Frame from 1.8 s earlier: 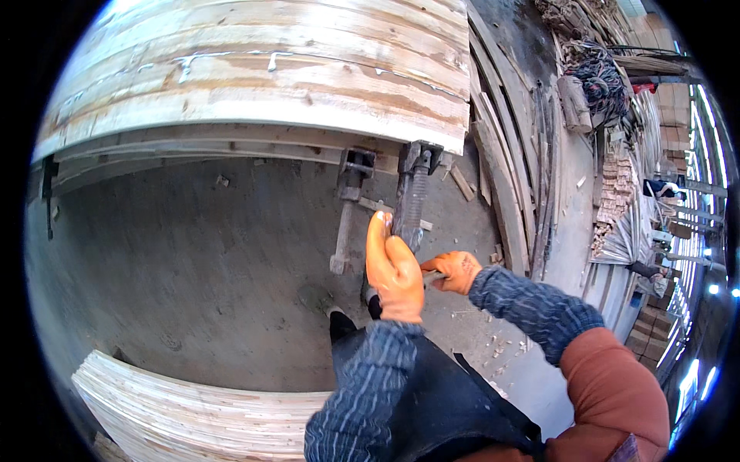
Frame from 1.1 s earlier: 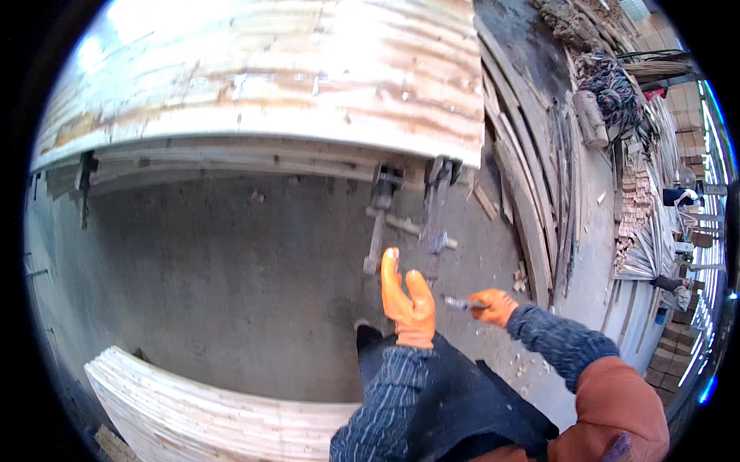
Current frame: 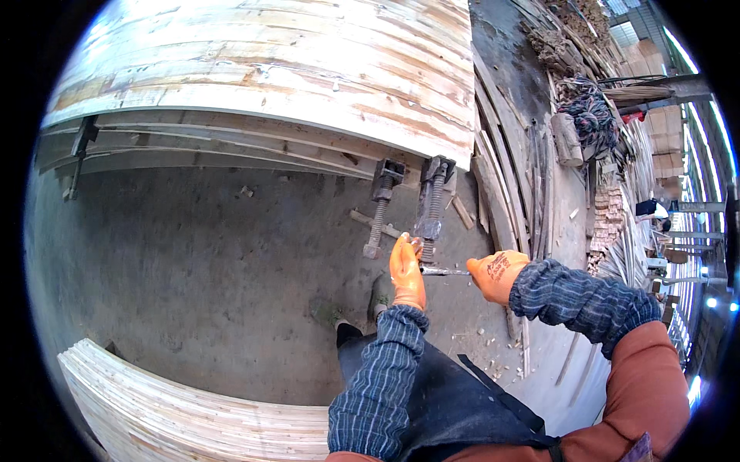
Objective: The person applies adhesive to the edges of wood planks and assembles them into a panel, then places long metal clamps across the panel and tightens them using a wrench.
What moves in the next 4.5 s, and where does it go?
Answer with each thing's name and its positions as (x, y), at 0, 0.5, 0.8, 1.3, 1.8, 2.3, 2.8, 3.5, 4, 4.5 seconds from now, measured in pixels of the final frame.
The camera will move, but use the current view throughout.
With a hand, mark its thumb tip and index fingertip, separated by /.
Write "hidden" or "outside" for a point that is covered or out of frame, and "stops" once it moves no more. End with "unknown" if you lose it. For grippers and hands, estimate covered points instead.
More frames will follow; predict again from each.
adjustable steel wrench: (451, 271) (451, 275) (450, 273) (424, 274) (440, 299) (453, 271) (449, 272) (423, 246) (451, 318) (362, 180)
metal bar clamp with threaded screw: (434, 206) (447, 194) (453, 183) (445, 189) (445, 194) (446, 197) (437, 195) (438, 186) (441, 197) (441, 197)
left hand: (405, 242)/(406, 233) (405, 225)/(409, 223) (405, 232)/(396, 226) (409, 240)/(390, 225) (397, 257)/(382, 244) (403, 246)/(407, 240) (408, 228)/(407, 224) (411, 240)/(394, 226) (405, 278)/(385, 264) (211, 402)/(204, 391)
right hand: (486, 281)/(483, 274) (480, 283)/(477, 279) (468, 281)/(468, 276) (424, 286)/(411, 274) (443, 307)/(436, 298) (477, 283)/(472, 272) (467, 281)/(474, 279) (420, 284)/(416, 275) (456, 322)/(456, 320) (376, 225)/(365, 213)

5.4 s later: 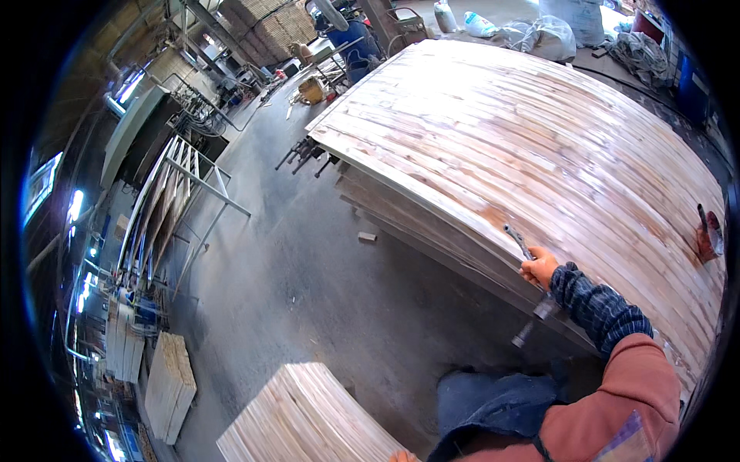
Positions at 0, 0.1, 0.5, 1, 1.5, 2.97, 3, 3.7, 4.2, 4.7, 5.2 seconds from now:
adjustable steel wrench: (521, 245) (503, 223) (464, 179) (435, 149) (422, 142) stops
long metal bar clamp: (353, 90) (353, 90) (353, 90) (353, 90) (353, 90) (368, 121) (373, 123) (525, 164) (558, 187) (571, 216) (566, 212)
left hand: (411, 441)/(403, 437) (406, 442)/(398, 437) (311, 320)/(308, 320) (320, 212)/(317, 211) (293, 170)/(288, 163) (289, 210)/(292, 205) (292, 213)/(295, 208) (390, 226)/(394, 226) (443, 274)/(459, 277) (476, 328)/(487, 326) (479, 331)/(489, 331)
right hand: (527, 265)/(523, 257) (504, 244)/(501, 235) (459, 189)/(460, 190) (437, 155)/(439, 145) (424, 150)/(427, 138) (325, 144)/(324, 149) (332, 144)/(331, 149) (496, 156)/(495, 160) (524, 189)/(529, 194) (541, 224)/(562, 230) (532, 232)/(553, 234)

